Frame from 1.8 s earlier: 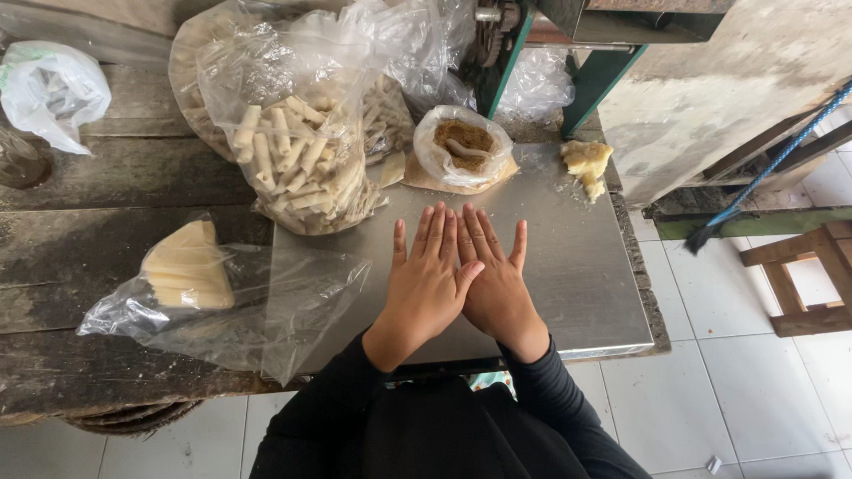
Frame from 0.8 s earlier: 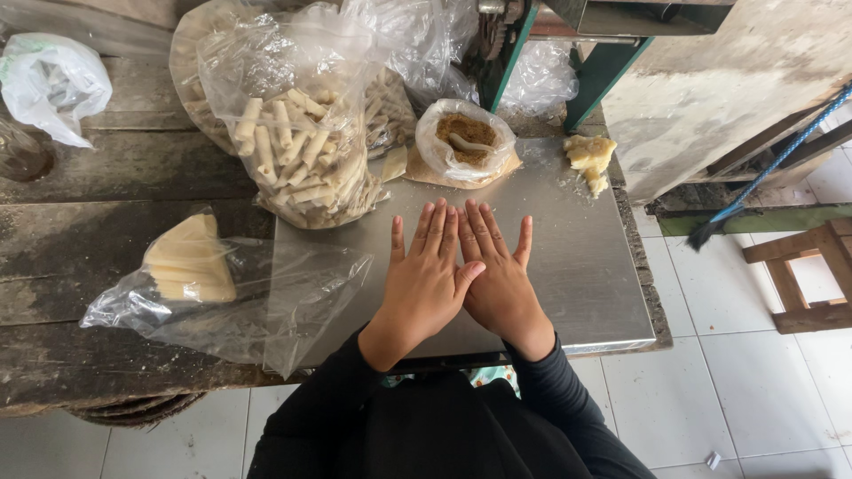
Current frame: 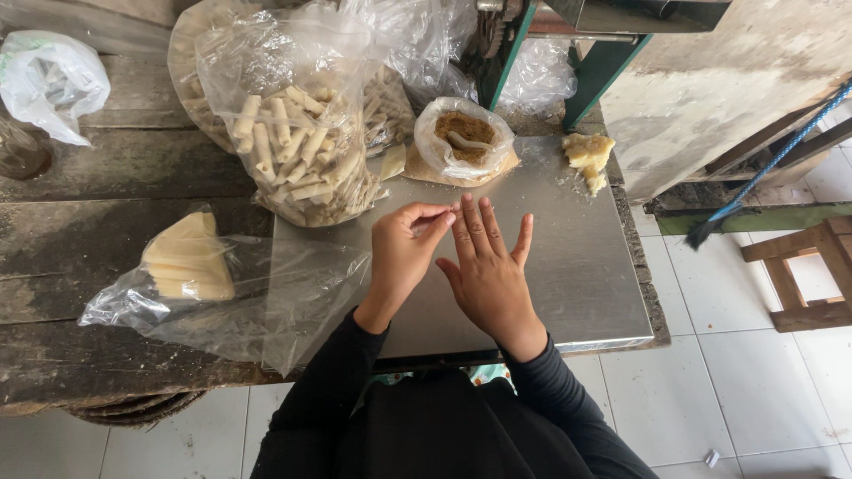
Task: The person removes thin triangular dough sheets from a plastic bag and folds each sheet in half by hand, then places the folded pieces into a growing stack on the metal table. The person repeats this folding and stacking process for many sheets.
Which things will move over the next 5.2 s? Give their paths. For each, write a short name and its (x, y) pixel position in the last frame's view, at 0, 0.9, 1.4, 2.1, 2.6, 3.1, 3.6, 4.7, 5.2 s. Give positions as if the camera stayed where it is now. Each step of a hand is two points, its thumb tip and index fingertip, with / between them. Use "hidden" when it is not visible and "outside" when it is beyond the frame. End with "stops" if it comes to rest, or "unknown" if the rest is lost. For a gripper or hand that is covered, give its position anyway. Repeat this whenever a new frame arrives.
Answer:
clear plastic bag: (240, 294) (240, 294) (240, 294) (240, 294) (240, 294) (240, 294) (187, 297) (195, 284) (224, 285)
left hand: (450, 214)/(449, 207) (381, 208)/(387, 227) (269, 359)/(239, 353) (308, 401)/(265, 370) (338, 419)/(280, 379) (300, 397)/(192, 361) (265, 306)/(256, 302) (281, 296)/(274, 280) (113, 276)/(78, 264)
right hand: (441, 260)/(458, 207) (478, 256)/(497, 199) (726, 257)/(778, 230) (710, 280)/(739, 260) unknown

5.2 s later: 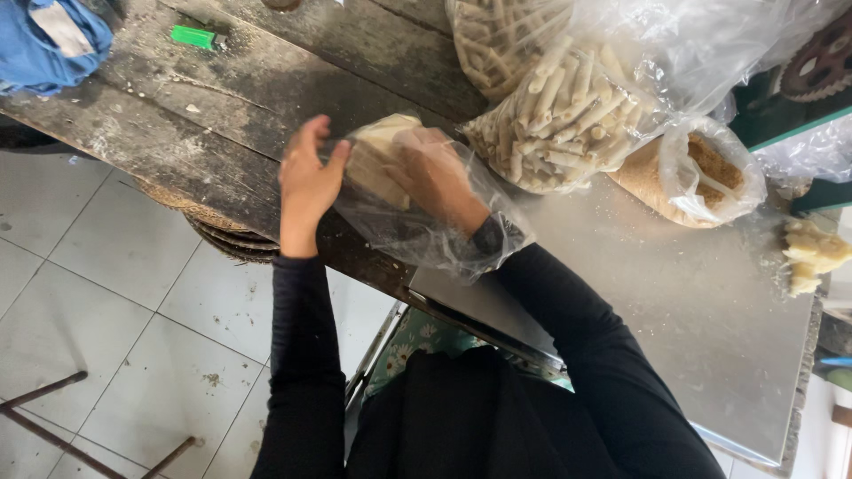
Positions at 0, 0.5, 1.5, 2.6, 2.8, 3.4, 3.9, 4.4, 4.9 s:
clear plastic bag: (419, 200) (424, 198) (440, 202) (380, 207) (389, 193) stops
thick stack of triangular dough sheets: (382, 160) (388, 161) (402, 144) (363, 169) stops
small stack of triangular dough sheets: hidden hidden hidden (538, 327) (560, 257) (796, 365) outside (702, 292) (691, 264)
left hand: (342, 140)/(321, 112) (364, 143)/(361, 136) (381, 148)/(377, 141) (485, 202)/(482, 165) (534, 215)/(535, 190) (699, 324)/(723, 305) (734, 335)/(757, 313) (689, 305)/(697, 282) (677, 265)/(682, 262)
right hand: (386, 168)/(399, 149) (399, 156)/(400, 145) (422, 135)/(413, 140) (544, 310)/(536, 284) (575, 239)/(578, 226) (819, 378)/(821, 358) outside (763, 293)/(754, 279) (706, 299)/(718, 280)

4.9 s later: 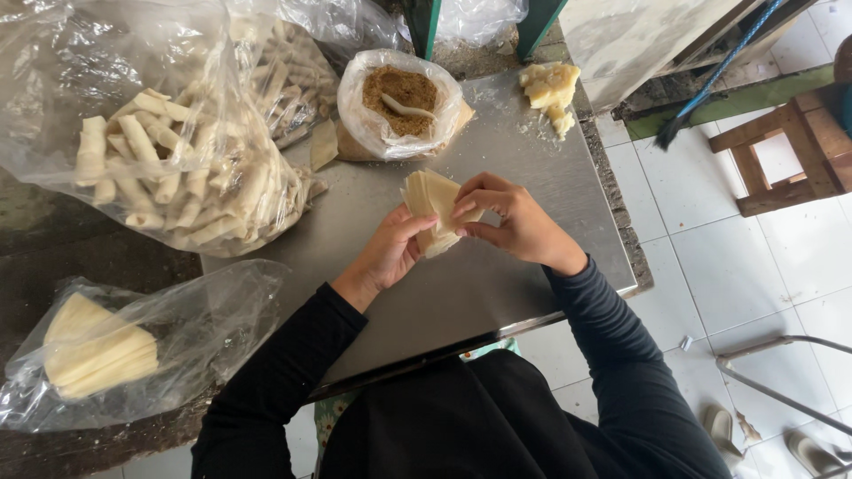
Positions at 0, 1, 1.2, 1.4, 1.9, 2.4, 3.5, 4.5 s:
small stack of triangular dough sheets: (437, 209) (451, 225) (453, 225) (451, 226) (450, 224) (442, 217) (435, 210) (447, 219)
thin triangular dough sheet: hidden (536, 115) (507, 107) (504, 108) (498, 108) (500, 109) (501, 125) (501, 125)
left hand: (431, 214)/(443, 201) (442, 222)/(451, 214) (443, 223)/(452, 215) (444, 226)/(452, 218) (442, 224)/(451, 216) (430, 214)/(441, 206) (437, 228)/(441, 200) (443, 231)/(447, 210)
right hand: (459, 238)/(455, 215) (539, 105)/(530, 98) (508, 122)/(496, 112) (505, 133)/(490, 120) (493, 134)/(480, 121) (483, 147)/(479, 122) (461, 224)/(457, 221) (511, 131)/(497, 122)

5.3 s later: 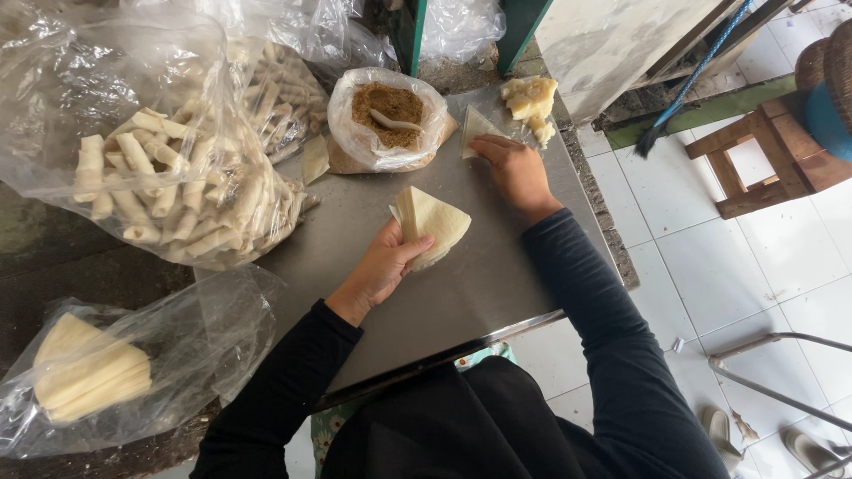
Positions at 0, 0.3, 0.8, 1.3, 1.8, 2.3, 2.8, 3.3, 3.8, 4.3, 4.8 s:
thin triangular dough sheet: hidden hidden hidden (445, 203) (502, 104) (482, 132) (483, 131) (484, 132) (483, 141) stops
left hand: (429, 236)/(431, 215) (428, 236)/(432, 215) (425, 248)/(434, 213) (434, 254)/(433, 214) (432, 251)/(435, 214) (434, 252)/(435, 219) (435, 254)/(436, 220) (435, 254)/(437, 218) (434, 252)/(437, 217) (437, 257)/(439, 217) (439, 249)/(438, 217)
right hand: (485, 155)/(474, 143) (482, 158)/(470, 144) (452, 251)/(438, 233) (451, 199)/(444, 195) (512, 118)/(500, 107) (495, 162)/(475, 151) (488, 164)/(474, 149) (479, 161)/(477, 152) (461, 186)/(459, 166) (458, 246)/(446, 237) (453, 244)/(447, 239)

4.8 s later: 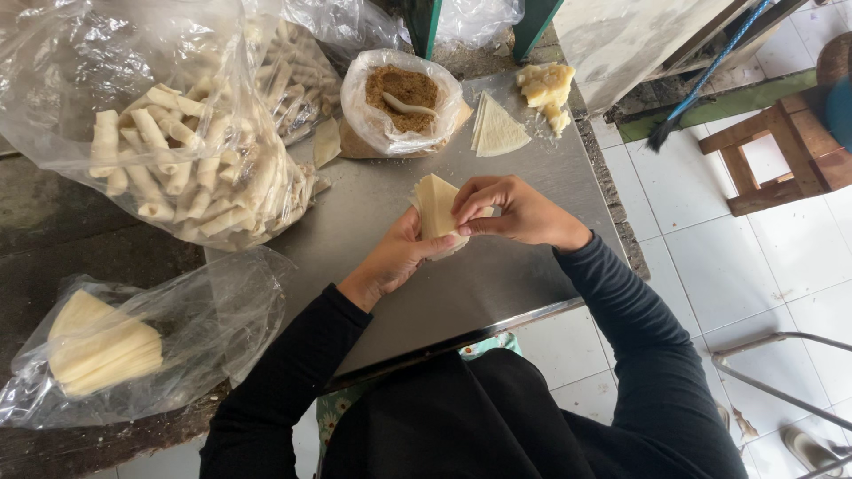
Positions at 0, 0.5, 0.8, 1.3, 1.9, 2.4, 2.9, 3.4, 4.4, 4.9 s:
thin triangular dough sheet: hidden (459, 220) (485, 162) (504, 125) (504, 125) (509, 135) hidden hidden hidden hidden
thin triangular dough sheet: hidden hidden hidden hidden hidden (472, 195) (509, 128) (505, 131) (511, 143) (511, 143)
right hand: (465, 232)/(459, 227) (462, 238)/(459, 223) (508, 143)/(500, 141) (515, 153)/(496, 139) (489, 161)/(486, 141) (477, 194)/(475, 193) (522, 139)/(501, 130) (518, 158)/(496, 146) (467, 239)/(456, 221) (471, 213)/(464, 205)

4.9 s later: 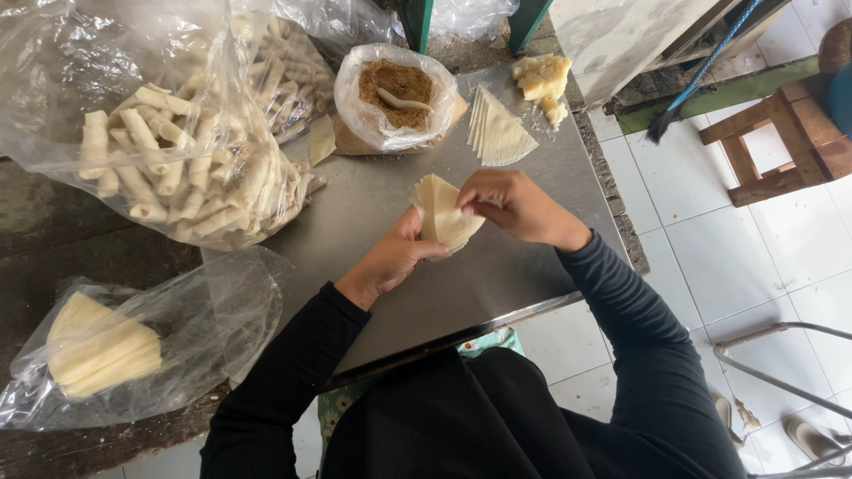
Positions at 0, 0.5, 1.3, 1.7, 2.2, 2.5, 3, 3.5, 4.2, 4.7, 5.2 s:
thin triangular dough sheet: (461, 213) (527, 122) (511, 131) (511, 132) (512, 138) (512, 138) (512, 138) hidden hidden hidden hidden
right hand: (468, 209)/(460, 201) (533, 117)/(528, 108) (517, 154)/(503, 144) (516, 158)/(504, 146) (477, 198)/(475, 177) (467, 243)/(456, 231) (469, 236)/(461, 231) (518, 128)/(510, 117) (518, 166)/(501, 153) (511, 167)/(500, 155) (468, 236)/(456, 228)

